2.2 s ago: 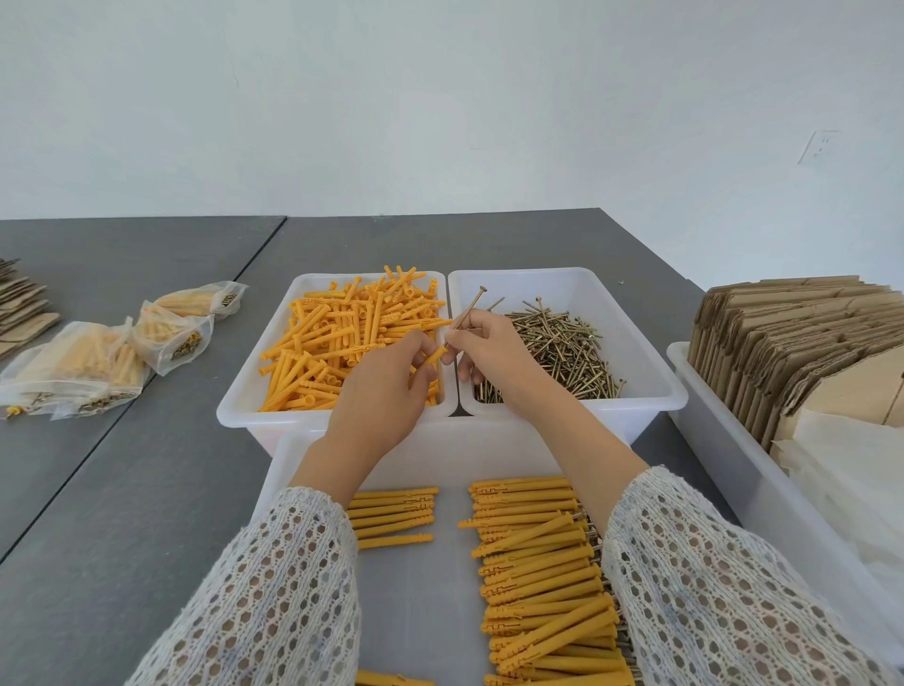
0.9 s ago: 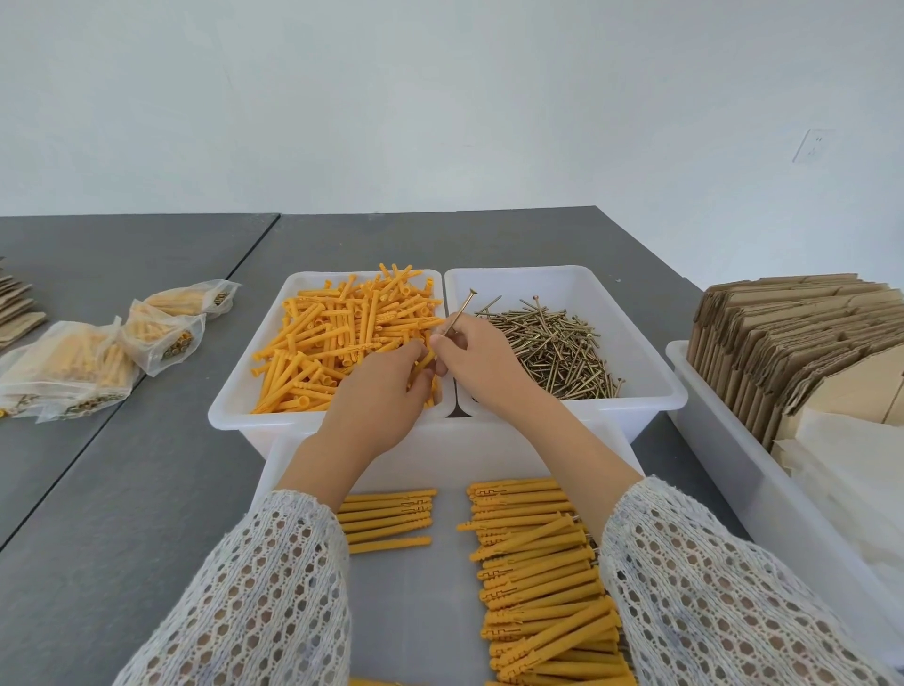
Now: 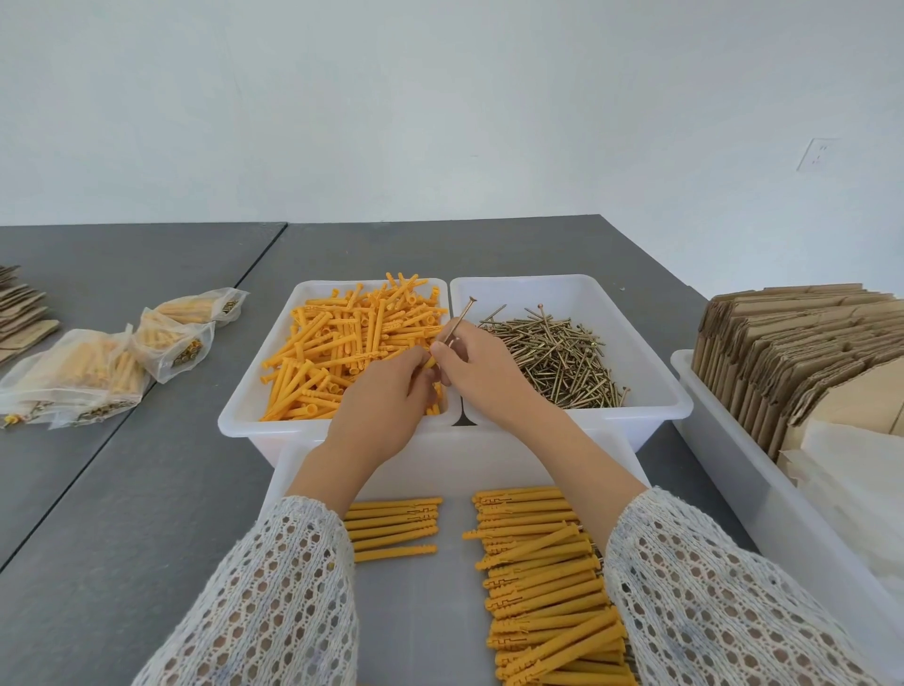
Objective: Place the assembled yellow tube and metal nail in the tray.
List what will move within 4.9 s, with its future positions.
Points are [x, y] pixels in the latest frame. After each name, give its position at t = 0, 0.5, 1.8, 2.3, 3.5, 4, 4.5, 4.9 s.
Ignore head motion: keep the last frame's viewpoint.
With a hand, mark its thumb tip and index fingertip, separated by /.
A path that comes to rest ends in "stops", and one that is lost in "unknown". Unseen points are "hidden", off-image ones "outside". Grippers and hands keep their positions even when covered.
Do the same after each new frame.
yellow plastic tube: [428, 366] [430, 361] hidden hidden [429, 376] [341, 568] [390, 560] [390, 560]
left hand: [423, 368]/[436, 383] [425, 362]/[434, 380] [427, 376]/[434, 387] [427, 377]/[434, 391] [386, 327]/[413, 352] [354, 335]/[386, 337] [357, 340]/[384, 339] [410, 376]/[405, 369]
right hand: [435, 342]/[437, 353] [436, 339]/[452, 311] [431, 357]/[437, 365] [430, 358]/[437, 367] [426, 335]/[436, 357] [353, 548]/[358, 543] [376, 512]/[402, 520] [508, 393]/[524, 382]

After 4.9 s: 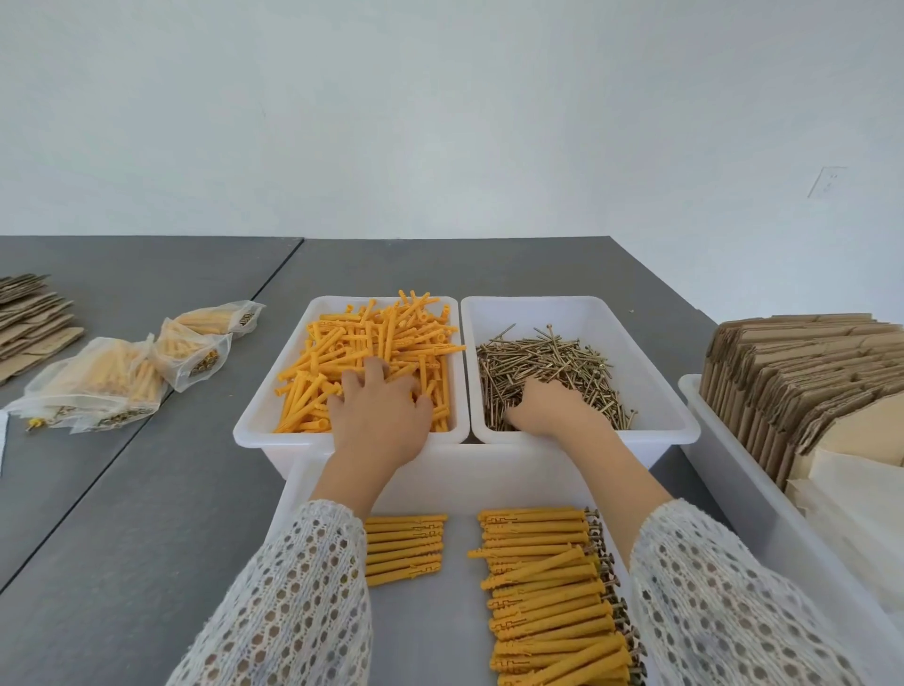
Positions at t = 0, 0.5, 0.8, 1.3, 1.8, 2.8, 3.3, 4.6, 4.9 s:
yellow plastic tube: hidden [441, 385] [434, 366] [444, 376] [448, 381] [444, 377] [446, 376] hidden hidden
metal nail: hidden hidden hidden hidden [528, 340] [522, 345] [488, 353] hidden hidden
left hand: [419, 392]/[415, 385] [424, 396]/[424, 414] [420, 375]/[428, 383] [428, 381]/[439, 376] [434, 385]/[443, 376] [429, 376]/[439, 371] [433, 377]/[442, 372] [380, 329]/[420, 348] [392, 356]/[419, 366]
right hand: [516, 412]/[532, 401] [514, 410]/[529, 413] [526, 378]/[532, 393] [565, 315]/[549, 348] [569, 314]/[550, 344] [571, 316]/[558, 347] [506, 327]/[506, 362] [365, 564]/[366, 585] [352, 583]/[389, 580]

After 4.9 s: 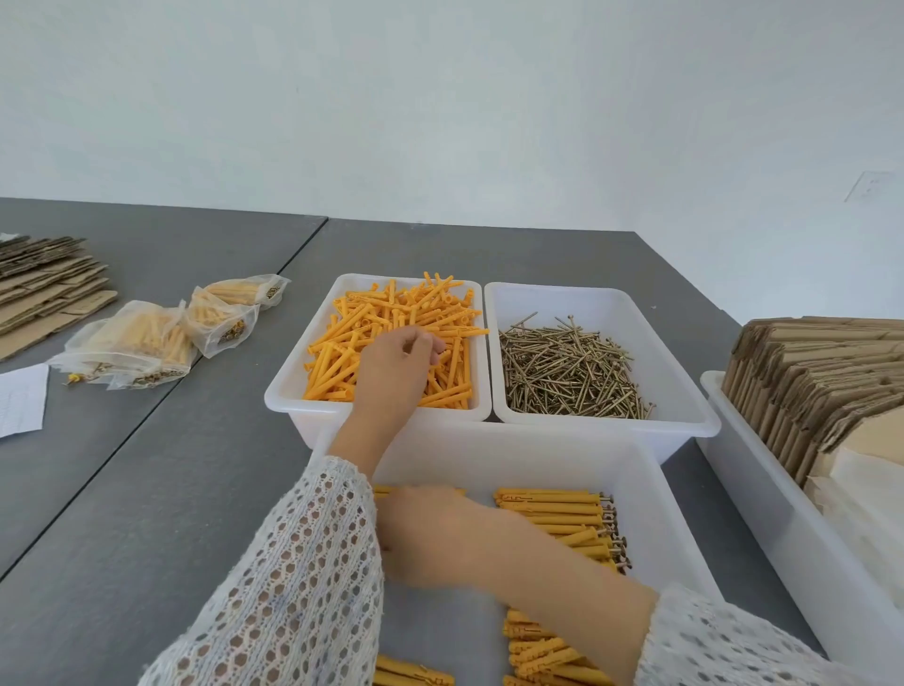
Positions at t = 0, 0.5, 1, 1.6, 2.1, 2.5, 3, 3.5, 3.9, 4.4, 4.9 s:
yellow plastic tube: hidden hidden [464, 359] [467, 358] [467, 363] [468, 361] [468, 362] [470, 364] [461, 338] [454, 407] [368, 568]
metal nail: hidden hidden hidden [531, 321] [523, 347] [500, 350] [518, 339] [507, 348] [466, 298] hidden hidden
left hand: [420, 333]/[446, 344] [439, 382]/[446, 393] [450, 360]/[458, 358] [452, 361]/[462, 358] [452, 365]/[463, 358] [455, 363]/[466, 356] [454, 364]/[466, 361] [457, 367]/[469, 363] [464, 342]/[457, 341] [412, 305]/[435, 326] [404, 307]/[426, 316]
right hand: [373, 545]/[410, 544] [562, 400]/[569, 407] [575, 404]/[571, 410] [559, 342]/[547, 343] [561, 344]/[542, 341] [525, 338]/[506, 341] [561, 331]/[540, 326] [537, 334]/[517, 333] [472, 346]/[464, 338] [445, 381]/[444, 402] [379, 552]/[391, 556]

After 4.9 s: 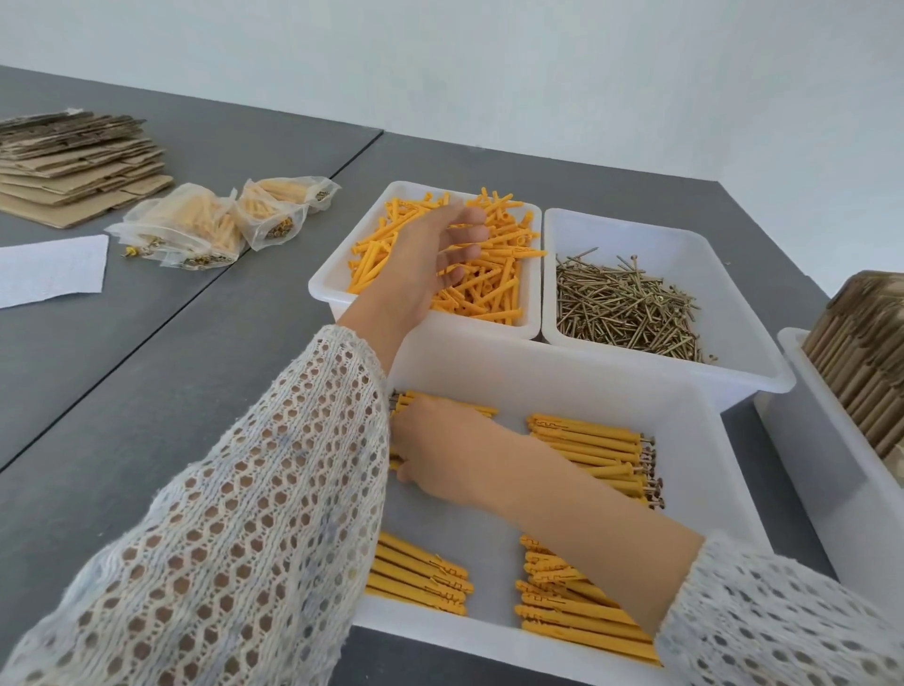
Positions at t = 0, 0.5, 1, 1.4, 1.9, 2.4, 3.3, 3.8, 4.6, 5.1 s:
yellow plastic tube: [395, 463] [444, 464] [444, 464] [444, 464] [444, 464] [444, 464] [444, 464] [444, 464] hidden hidden
yellow plastic tube: hidden hidden hidden hidden [528, 268] [528, 273] [526, 268] [530, 252] [393, 466] [440, 459]
metal nail: hidden hidden hidden hidden [607, 254] [590, 253] [561, 256] [572, 189] hidden hidden
left hand: [463, 206]/[484, 220] [487, 269]/[494, 264] [490, 299]/[507, 312] [494, 307]/[503, 322] [508, 270]/[525, 259] [509, 275]/[526, 266] [508, 274]/[527, 268] [514, 221]/[502, 220] [462, 207]/[479, 216] [495, 291]/[496, 274]
right hand: [407, 451]/[419, 455] [508, 283]/[524, 313] [592, 342]/[604, 344] [583, 320]/[592, 337] [662, 254]/[662, 270] [648, 230]/[643, 265] [572, 237]/[580, 268] [549, 226]/[547, 249] [428, 443]/[424, 453] [539, 275]/[543, 306]

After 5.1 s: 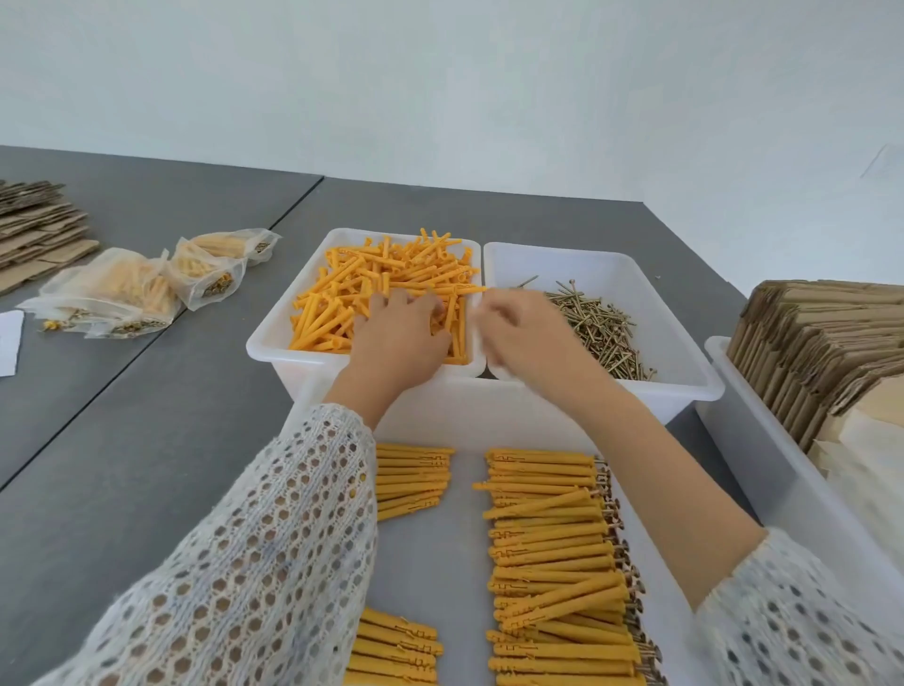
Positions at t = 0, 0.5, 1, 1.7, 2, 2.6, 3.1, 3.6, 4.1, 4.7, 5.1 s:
yellow plastic tube: hidden hidden [460, 321] [458, 322] [458, 315] [465, 320] [471, 310] [438, 309] [347, 548] [400, 530] [400, 530]
metal nail: hidden hidden hidden [536, 280] [502, 299] [508, 297] [495, 296] [450, 244] hidden hidden hidden
left hand: [441, 330]/[440, 313] [451, 350]/[465, 358] [455, 324]/[459, 326] [457, 320]/[462, 327] [457, 315]/[461, 317] [465, 317]/[469, 312] [470, 310]/[475, 312] [426, 250]/[454, 259] [387, 242]/[420, 247] [414, 311]/[415, 301] [431, 336]/[438, 356]
right hand: [476, 316]/[483, 345] [534, 367]/[549, 372] [548, 362]/[540, 367] [534, 291]/[530, 301] [506, 306]/[502, 306] [517, 287]/[510, 291] [479, 297]/[480, 296] [428, 310]/[424, 335] [375, 512]/[380, 524] [510, 304]/[515, 331] [542, 365]/[550, 374]

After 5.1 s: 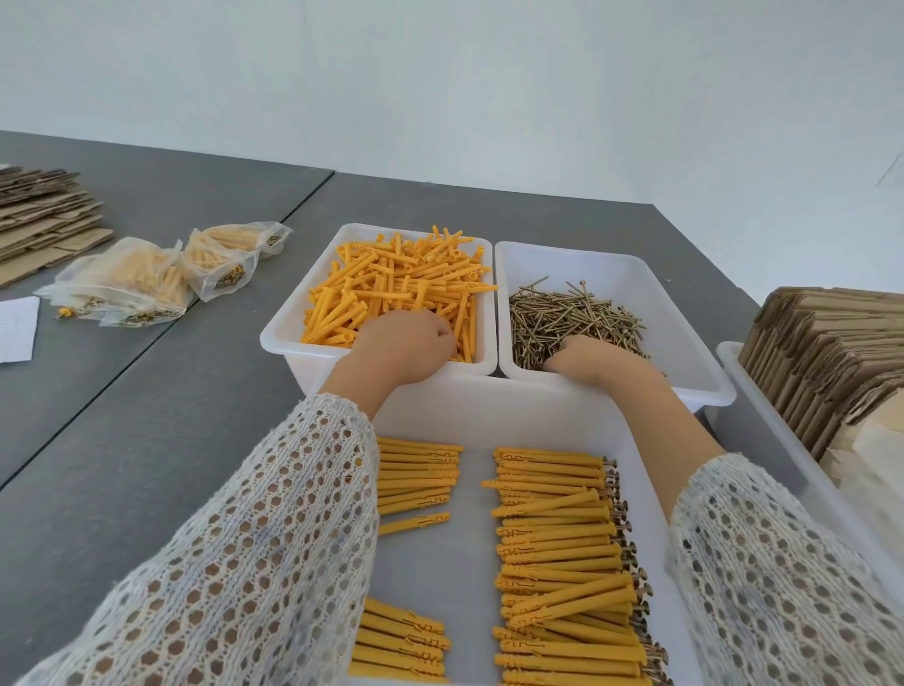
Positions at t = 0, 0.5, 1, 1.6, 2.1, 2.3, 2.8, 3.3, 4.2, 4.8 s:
yellow plastic tube: hidden hidden [445, 298] [471, 294] [487, 258] [492, 265] [505, 281] [432, 393] [377, 525] hidden
metal nail: hidden hidden hidden [554, 300] [552, 287] [564, 289] [506, 270] hidden hidden hidden
left hand: [443, 334]/[448, 353] [439, 326]/[444, 342] [462, 281]/[432, 327] [460, 298]/[466, 288] [492, 259]/[484, 314] [532, 304]/[499, 345] [505, 283]/[500, 327] [398, 237]/[438, 275] [415, 272]/[438, 303] [448, 323]/[446, 321]
right hand: [552, 365]/[560, 375] [559, 356]/[568, 360] [552, 328]/[566, 354] [599, 260]/[576, 277] [615, 257]/[588, 270] [622, 258]/[598, 272] [526, 263]/[511, 298] [424, 390]/[429, 406] [397, 490]/[404, 502] [378, 521]/[410, 510]

